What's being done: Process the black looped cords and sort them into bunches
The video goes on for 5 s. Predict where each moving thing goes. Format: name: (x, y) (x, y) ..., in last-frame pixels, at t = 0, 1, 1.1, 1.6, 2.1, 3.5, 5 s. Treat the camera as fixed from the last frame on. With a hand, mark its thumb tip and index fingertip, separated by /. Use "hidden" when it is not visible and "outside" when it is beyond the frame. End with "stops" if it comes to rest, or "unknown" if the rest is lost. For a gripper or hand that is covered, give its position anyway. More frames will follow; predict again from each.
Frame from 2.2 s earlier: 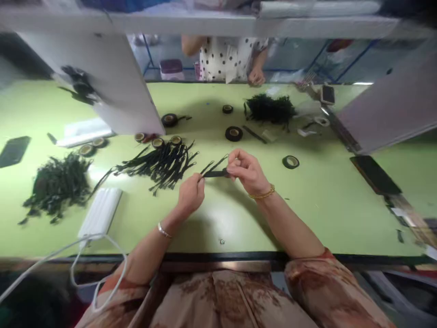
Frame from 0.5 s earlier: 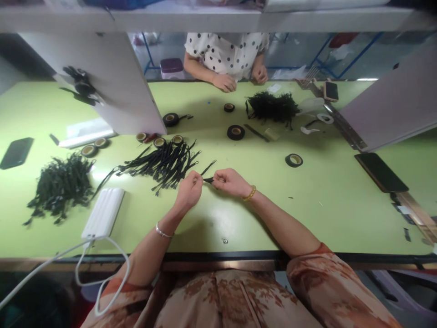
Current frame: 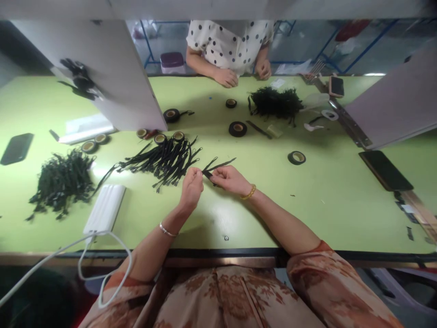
black looped cord: (213, 168) (195, 162) (195, 161) (208, 164) (214, 170) stops
nearly empty black tape roll: hidden (219, 172) (220, 171) (217, 173) hidden (221, 185) hidden
left hand: (201, 171)/(200, 176) (191, 164)/(190, 174) (190, 163)/(189, 173) (200, 168)/(197, 177) (207, 172)/(204, 181) (206, 178)/(208, 178) (210, 177)/(210, 184)
right hand: (209, 179)/(218, 184) (215, 179)/(215, 174) (215, 178)/(214, 173) (207, 178)/(208, 170) (206, 180)/(207, 172) (210, 175)/(217, 177) (211, 175)/(216, 175)

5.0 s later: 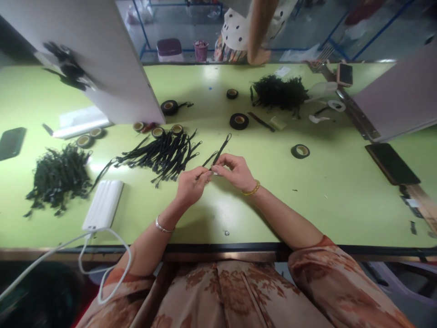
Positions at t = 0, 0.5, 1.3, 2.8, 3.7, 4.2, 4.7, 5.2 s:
black looped cord: (214, 161) (215, 162) (213, 163) (211, 164) (207, 169) stops
left hand: (210, 172)/(209, 179) (212, 173)/(208, 169) (208, 169)/(207, 175) (212, 171)/(209, 173) (213, 173)/(207, 178) (210, 174)/(205, 182) stops
right hand: (210, 170)/(216, 169) (210, 168)/(216, 170) (212, 167)/(215, 169) (210, 168)/(214, 170) (210, 173)/(211, 174) (209, 178)/(215, 180) stops

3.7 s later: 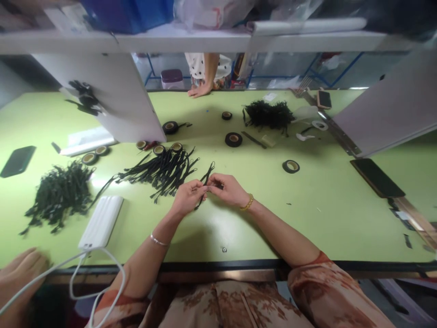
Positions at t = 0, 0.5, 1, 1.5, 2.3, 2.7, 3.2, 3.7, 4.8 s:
black looped cord: (205, 184) (208, 182) (208, 186) (208, 185) (224, 191) (205, 182) (210, 186) (213, 176) (212, 185)
left hand: (210, 187)/(204, 192) (207, 188)/(202, 197) (210, 191)/(202, 198) (206, 188)/(202, 197) (224, 197)/(216, 209) (207, 182)/(207, 195) (208, 182)/(210, 195) (210, 183)/(211, 192) (210, 191)/(209, 200)
right hand: (207, 187)/(208, 189) (207, 192)/(212, 194) (207, 193)/(212, 195) (209, 192)/(211, 196) (222, 172)/(223, 176) (217, 179)/(219, 182) (209, 179)/(209, 180) (210, 178)/(210, 178) (210, 175)/(214, 183)

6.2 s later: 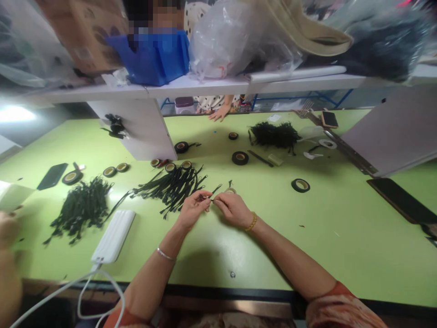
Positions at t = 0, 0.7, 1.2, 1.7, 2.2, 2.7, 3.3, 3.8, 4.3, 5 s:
black looped cord: (212, 200) (213, 208) (209, 203) (208, 206) (207, 206) (207, 210) (217, 200) (216, 200) (205, 202) (194, 198)
black looped cord: (215, 190) (215, 190) (215, 190) (215, 190) (215, 190) (215, 190) (215, 190) (215, 190) (215, 190) (230, 191)
left hand: (212, 201)/(211, 200) (210, 198)/(212, 199) (210, 199)/(211, 200) (210, 199)/(208, 201) (210, 200)/(202, 207) (209, 196)/(205, 202) (218, 205)/(215, 214) (213, 204)/(213, 213) (204, 204)/(204, 204) (202, 192)/(207, 197)
right hand: (214, 202)/(216, 208) (211, 202)/(210, 213) (209, 204)/(209, 214) (210, 203)/(211, 211) (206, 209)/(208, 217) (212, 200)/(211, 203) (216, 195)/(216, 198) (220, 193)/(220, 197) (230, 194)/(227, 193) (229, 185)/(227, 185)

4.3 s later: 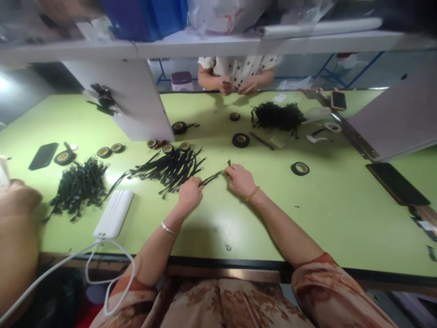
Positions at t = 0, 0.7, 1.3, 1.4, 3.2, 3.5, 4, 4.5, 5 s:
black looped cord: (203, 183) (192, 179) (198, 184) (198, 184) hidden hidden hidden hidden hidden
black looped cord: (212, 177) (232, 167) (203, 176) (203, 189) hidden hidden hidden hidden hidden
left hand: (202, 186)/(202, 186) (201, 173)/(205, 178) (207, 178)/(209, 178) (206, 178)/(209, 177) (152, 171)/(158, 169) (150, 173)/(158, 170) (151, 174)/(160, 170) (146, 171)/(153, 168) (134, 170)/(142, 169)
right hand: (229, 176)/(225, 175) (228, 165)/(226, 166) (210, 191)/(199, 182) (213, 188)/(203, 180) (192, 191)/(188, 174) (193, 183)/(191, 177) (192, 176)/(191, 177) (191, 199)/(184, 178) (183, 193)/(176, 179)

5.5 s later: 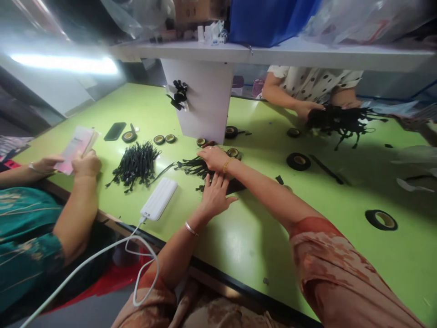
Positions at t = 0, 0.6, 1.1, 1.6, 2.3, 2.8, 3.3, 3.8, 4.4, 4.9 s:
pile of black looped cords: (210, 171) (216, 183) (240, 197) (253, 206) (268, 185) stops
left hand: (237, 198)/(230, 176) (218, 197)/(225, 193) (227, 197)/(237, 195) (232, 189)/(225, 194) (234, 189)/(228, 187) (236, 193)/(233, 186) (230, 183)/(226, 184) (235, 180)/(230, 182) (226, 175)/(224, 182) (229, 177)/(226, 183)
right hand: (207, 160)/(199, 156) (212, 174)/(210, 171) (241, 190)/(237, 188) (253, 207)/(256, 195) (244, 197)/(245, 196) (242, 193)/(244, 194) (237, 196)/(238, 199) (239, 190)/(239, 195) (241, 195)/(245, 196) (246, 187)/(248, 193)

